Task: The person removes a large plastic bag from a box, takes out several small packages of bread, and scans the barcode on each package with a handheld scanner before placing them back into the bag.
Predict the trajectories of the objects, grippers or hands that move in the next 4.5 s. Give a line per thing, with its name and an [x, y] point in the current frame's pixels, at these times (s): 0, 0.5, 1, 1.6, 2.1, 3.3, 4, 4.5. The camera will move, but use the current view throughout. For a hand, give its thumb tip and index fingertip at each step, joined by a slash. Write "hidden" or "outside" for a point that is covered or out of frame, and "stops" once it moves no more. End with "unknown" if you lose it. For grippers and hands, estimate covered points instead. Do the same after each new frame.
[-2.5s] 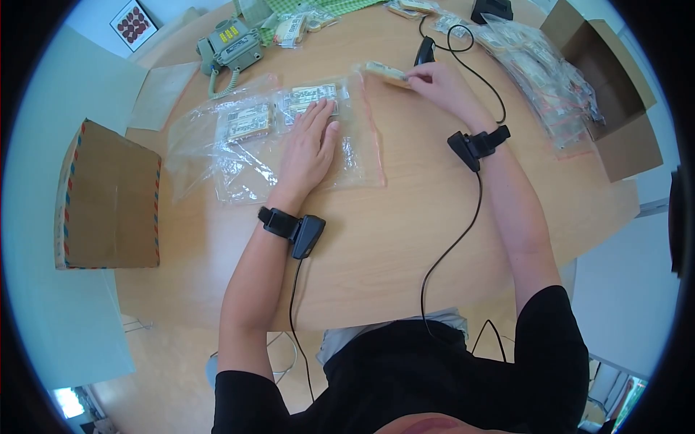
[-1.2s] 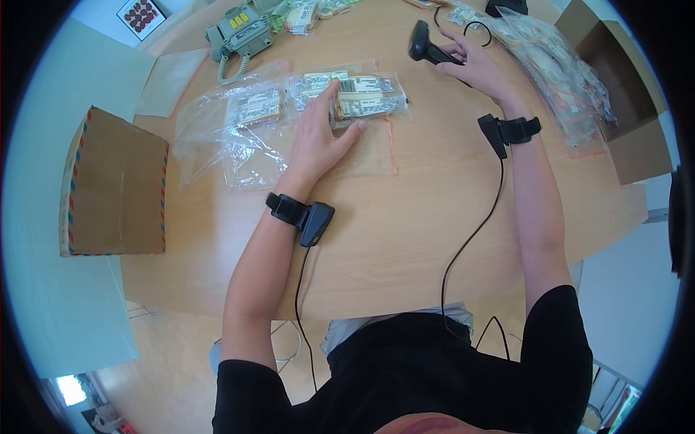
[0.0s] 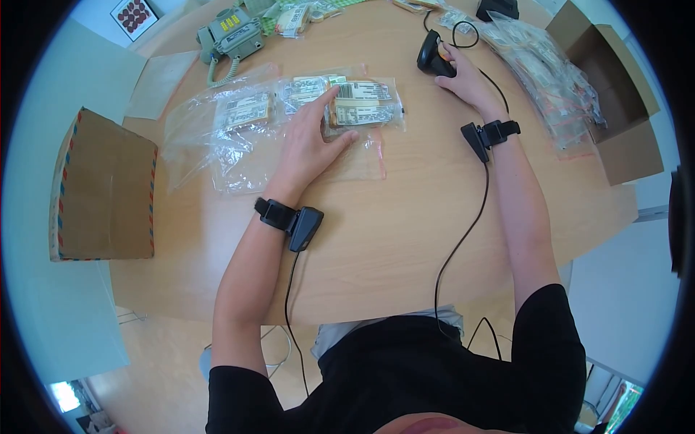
large clear zip bag with bread packs: [299, 132] [299, 132] [292, 134] [277, 136] [269, 134] [271, 137] [286, 132] [289, 131]
small wrapped bread package: [364, 104] [363, 100] [390, 72] [359, 125] [289, 128] [257, 153] stops
left hand: [354, 134]/[336, 87] [357, 129]/[329, 83] [350, 133]/[336, 126] [329, 114]/[321, 114] [322, 112]/[311, 114] [323, 115]/[311, 117] [333, 117]/[326, 118] [339, 127]/[335, 126]
right hand: [436, 76]/[443, 43] [384, 81]/[379, 75] [421, 53]/[411, 54] [366, 101]/[361, 99] [318, 97]/[312, 97] [317, 131]/[310, 117] [344, 91]/[338, 90] [312, 59]/[310, 39]

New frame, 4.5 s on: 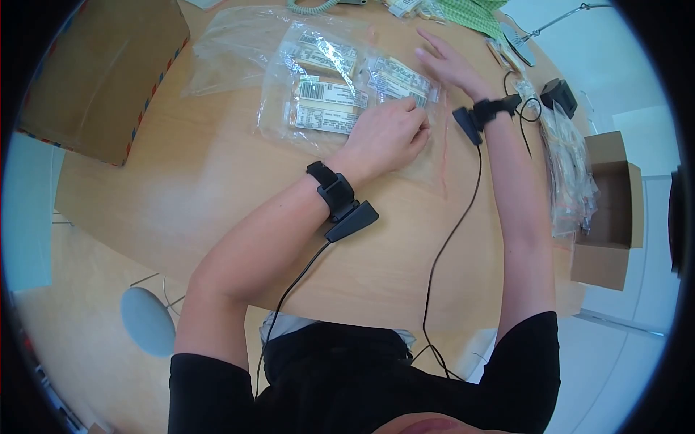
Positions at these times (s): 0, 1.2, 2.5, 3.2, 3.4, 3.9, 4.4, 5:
black handheld barcode scanner: [510, 121] [510, 121] [513, 109] [514, 103] [510, 106] [504, 112] [508, 127] [508, 127]
small wrapped bread package: [402, 7] [473, 75] [433, 74] [455, 85] [456, 88] [455, 94] [469, 130] [480, 125]
left hand: [425, 133]/[418, 128] [428, 121]/[424, 84] [433, 110]/[417, 107] [432, 117]/[415, 117] [432, 118]/[418, 117] [431, 120]/[417, 118] [440, 146]/[430, 128] [431, 114]/[422, 111]
right hand: [416, 50]/[419, 30] [496, 94]/[488, 88] [512, 121]/[516, 99] [505, 115]/[522, 96] [499, 119]/[517, 102] [496, 120]/[514, 103] [485, 131]/[485, 101] [507, 120]/[499, 115]

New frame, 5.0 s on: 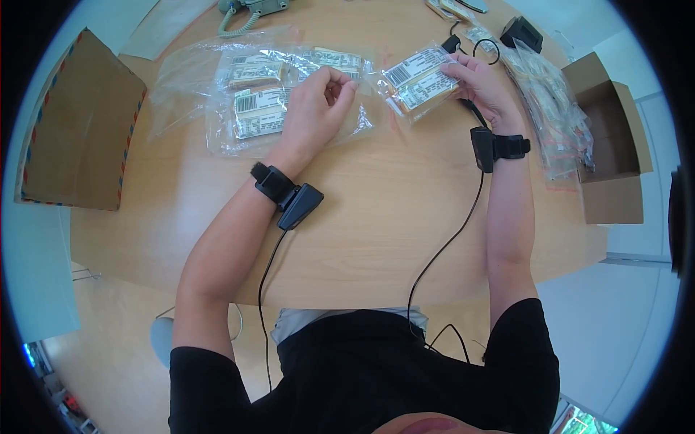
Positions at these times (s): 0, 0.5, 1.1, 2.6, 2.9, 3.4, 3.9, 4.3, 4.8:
large clear zip bag with bread packs: [295, 101] [293, 100] [296, 99] [354, 56] [485, 18] [547, 97] [553, 110] [560, 117] [560, 117]
large clear zip bag: [187, 85] [187, 85] [187, 85] [187, 85] [187, 85] [187, 85] [187, 85] [223, 71] [323, 95]
small wrapped bread package: [261, 112] [261, 112] [261, 112] [287, 92] hidden hidden hidden hidden hidden
small wrapped bread package: [420, 80] [392, 79] [358, 113] [392, 70] hidden hidden hidden hidden hidden
left hand: [353, 85]/[345, 85] [359, 87]/[349, 86] [368, 91]/[360, 84] [381, 97]/[378, 81] [358, 89]/[351, 61] [350, 96]/[344, 69] [313, 83]/[302, 55] [235, 90]/[234, 89] [366, 82]/[362, 61]
right hand: [444, 64]/[437, 63] [416, 65]/[407, 67] [376, 109]/[381, 111] [407, 36]/[396, 30] [552, 18]/[544, 14] [578, 117]/[573, 119] [542, 99]/[546, 90] [454, 105]/[448, 87] [367, 90]/[360, 76]

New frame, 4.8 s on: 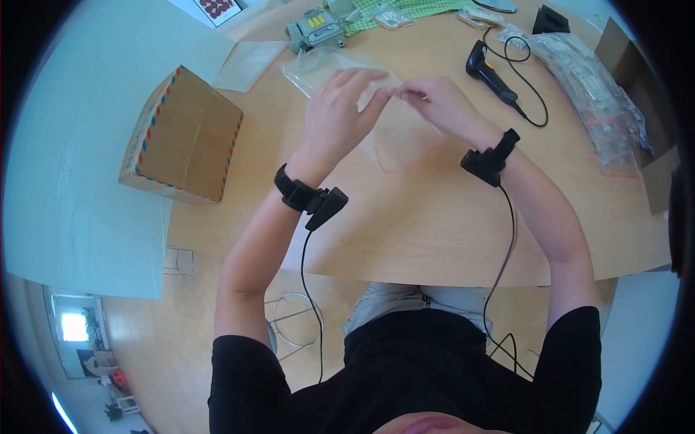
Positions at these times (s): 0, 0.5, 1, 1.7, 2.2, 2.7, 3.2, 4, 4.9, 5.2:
large clear zip bag: [375, 109] [397, 107] [391, 113] [400, 125] [393, 111] [378, 84] [367, 78] [357, 81] [345, 117] [336, 119]
left hand: [385, 89]/[381, 76] [372, 128]/[360, 115] [376, 135]/[362, 108] [338, 109]/[325, 104] [321, 92]/[327, 94] [300, 84]/[304, 87] [312, 94]/[321, 105] [304, 98]/[313, 108] [375, 111]/[368, 90] [406, 121]/[396, 97]
right hand: [403, 99]/[399, 90] [435, 113]/[430, 100] [434, 114]/[425, 99] [459, 93]/[445, 88] [475, 63]/[469, 63] [446, 103]/[444, 103] [437, 109]/[439, 110] [441, 97]/[436, 115] [496, 94]/[488, 71] [507, 95]/[499, 73]

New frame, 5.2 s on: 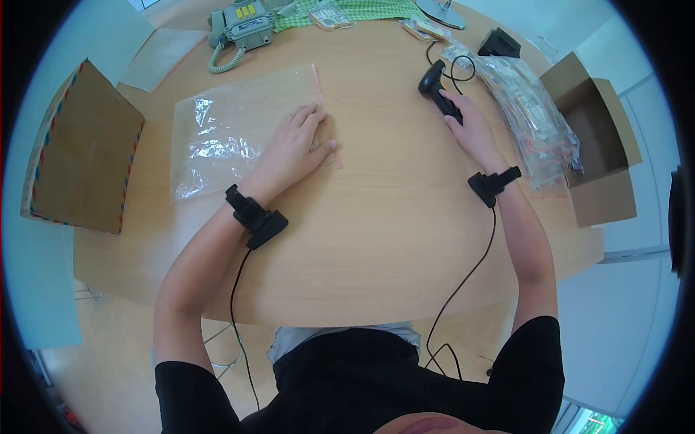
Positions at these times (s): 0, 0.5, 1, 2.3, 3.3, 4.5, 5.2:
black handheld barcode scanner: [438, 90] [434, 78] [434, 78] [434, 78] [374, 102] [412, 78] [412, 78]
large clear zip bag: [252, 130] [252, 130] [252, 130] [252, 130] [252, 130] [273, 125] [275, 128]
small wrapped bread package: [330, 17] [330, 17] [328, 19] [341, 110] hidden [369, 144] [390, 108]
left hand: [332, 143]/[324, 113] [324, 142]/[312, 112] [319, 139]/[314, 111] [320, 136]/[321, 106] unknown
right hand: [447, 118]/[443, 94] [332, 70]/[344, 46] [316, 42]/[331, 21] [375, 118]/[367, 104] [396, 122]/[380, 81] [388, 135]/[401, 125] [414, 88]/[415, 88]

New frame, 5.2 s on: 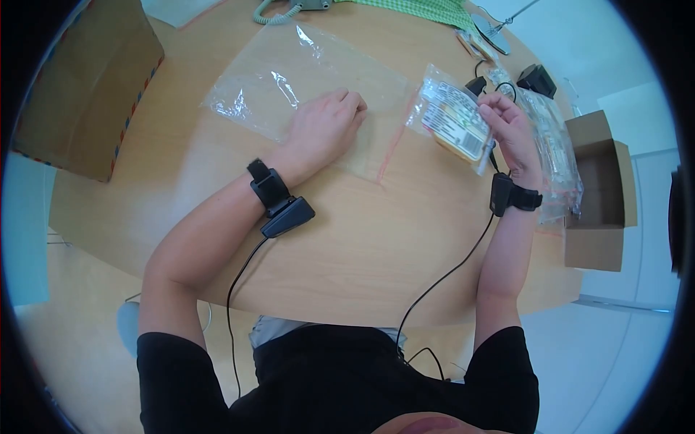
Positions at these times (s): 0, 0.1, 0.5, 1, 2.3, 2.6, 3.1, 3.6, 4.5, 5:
small wrapped bread package: [455, 119] [451, 127] [383, 100] [330, 71] [312, 63] stops
right hand: [480, 108]/[478, 107] [478, 110]/[475, 109] [406, 84]/[404, 79] [382, 121]/[369, 104] [452, 76]/[470, 66] [469, 63]/[486, 67] [471, 73]/[478, 81] [469, 69]/[474, 78] [462, 71]/[474, 70] [478, 53]/[483, 63]

